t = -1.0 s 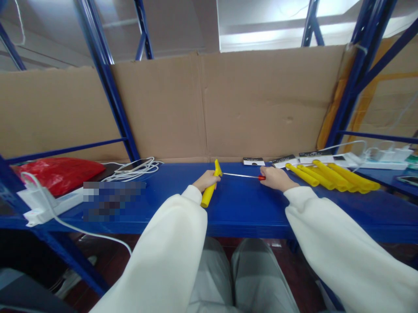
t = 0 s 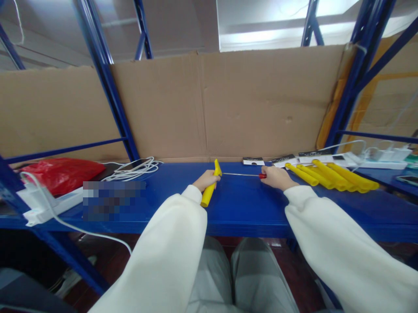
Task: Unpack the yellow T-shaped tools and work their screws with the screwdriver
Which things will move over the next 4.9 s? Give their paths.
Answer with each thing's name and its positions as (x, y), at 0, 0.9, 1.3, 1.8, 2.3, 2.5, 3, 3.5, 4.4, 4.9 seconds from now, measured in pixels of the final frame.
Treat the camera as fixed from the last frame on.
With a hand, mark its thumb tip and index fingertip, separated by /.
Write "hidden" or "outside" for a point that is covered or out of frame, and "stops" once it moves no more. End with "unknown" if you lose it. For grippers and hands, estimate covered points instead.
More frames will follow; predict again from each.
yellow T-shaped tool: (212, 184) (213, 185) (214, 184) (215, 185) (215, 185) (215, 185) (214, 185) (216, 186) (243, 172) (247, 170)
red-handled screwdriver: (251, 175) (241, 179) (236, 180) stops
left hand: (219, 180)/(220, 179) (220, 181)/(222, 179) (220, 181)/(221, 179) (223, 182)/(225, 180) (224, 183)/(224, 181) (222, 183)/(224, 181) (223, 183)/(224, 182) (223, 183)/(224, 181) (248, 163)/(250, 165) (253, 163)/(253, 163)
right hand: (264, 177)/(262, 176) (246, 183)/(246, 182) (225, 176)/(225, 175) (228, 173)/(227, 175) (230, 174)/(230, 176) (231, 173)/(230, 175) (264, 168)/(264, 171) (262, 167)/(261, 170) stops

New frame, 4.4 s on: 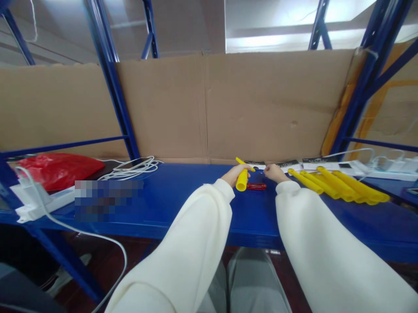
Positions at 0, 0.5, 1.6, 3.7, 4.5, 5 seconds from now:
yellow T-shaped tool: (244, 176) (249, 174) (206, 178) (209, 183) (204, 183) (204, 183)
red-handled screwdriver: (249, 186) (249, 186) (249, 186) (249, 186) (242, 185) (245, 170)
left hand: (249, 168)/(252, 169) (255, 167)/(254, 168) (212, 167)/(218, 170) (219, 174)/(220, 173) (209, 175)/(203, 168) (209, 176)/(205, 168)
right hand: (265, 172)/(262, 173) (262, 172)/(259, 175) (253, 179)/(247, 181) (268, 176)/(259, 174) (246, 190)/(247, 186) (254, 173)/(253, 172)

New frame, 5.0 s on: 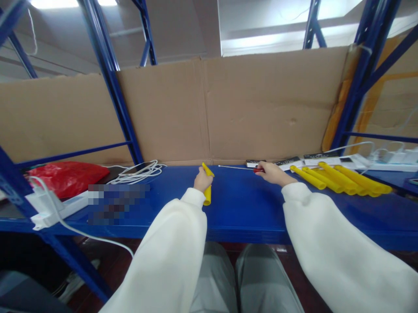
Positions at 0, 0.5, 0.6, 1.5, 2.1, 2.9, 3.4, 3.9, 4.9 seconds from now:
left hand: (213, 176)/(208, 169) (217, 177)/(213, 170) (217, 177)/(213, 170) (217, 178)/(214, 170) (215, 179)/(213, 169) (216, 179)/(216, 169) stops

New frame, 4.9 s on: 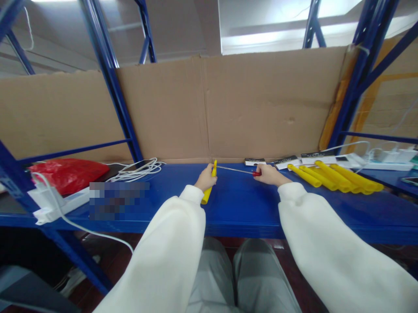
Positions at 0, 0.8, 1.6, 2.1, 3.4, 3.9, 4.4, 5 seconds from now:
small silver screw: hidden hidden hidden hidden hidden hidden (252, 161) (263, 170)
right hand: (256, 177)/(256, 175) (257, 176)/(256, 175) (258, 177)/(257, 176) (259, 177)/(257, 176) (221, 166)/(221, 166) (224, 168)/(225, 169) (251, 161)/(250, 164) (264, 171)/(263, 172)

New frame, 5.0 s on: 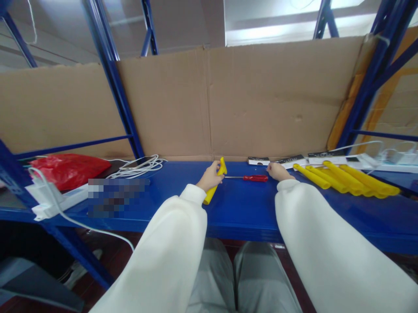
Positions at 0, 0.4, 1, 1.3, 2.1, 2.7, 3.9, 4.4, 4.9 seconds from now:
yellow T-shaped tool: (216, 181) (230, 172) (249, 170) (232, 165) (215, 177) (218, 175) stops
left hand: (223, 176)/(223, 164) (238, 165)/(235, 157) (255, 162)/(256, 162) (238, 158)/(233, 145) (222, 179)/(237, 172) (224, 176)/(238, 170) stops
right hand: (268, 170)/(266, 171) (274, 162)/(270, 162) (270, 167)/(266, 166) (263, 170)/(255, 173) (256, 168)/(253, 171) (243, 169)/(243, 172) (273, 169)/(280, 169) unknown

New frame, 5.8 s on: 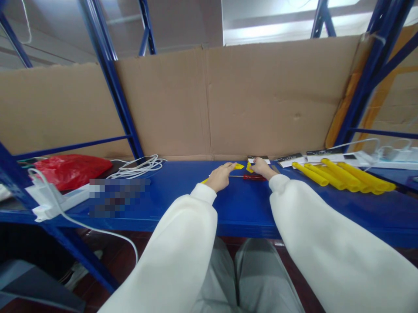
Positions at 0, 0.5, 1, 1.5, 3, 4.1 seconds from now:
yellow T-shaped tool: (220, 175) (221, 175) (221, 175) (221, 176) (221, 176) (245, 162)
left hand: (225, 175)/(238, 164) (225, 175)/(239, 164) (226, 175)/(238, 165) (226, 175)/(239, 166) (227, 175)/(239, 167) (234, 174)/(240, 161)
right hand: (248, 167)/(249, 163) (268, 168)/(260, 167) (268, 169)/(261, 168) (253, 166)/(251, 167) unknown

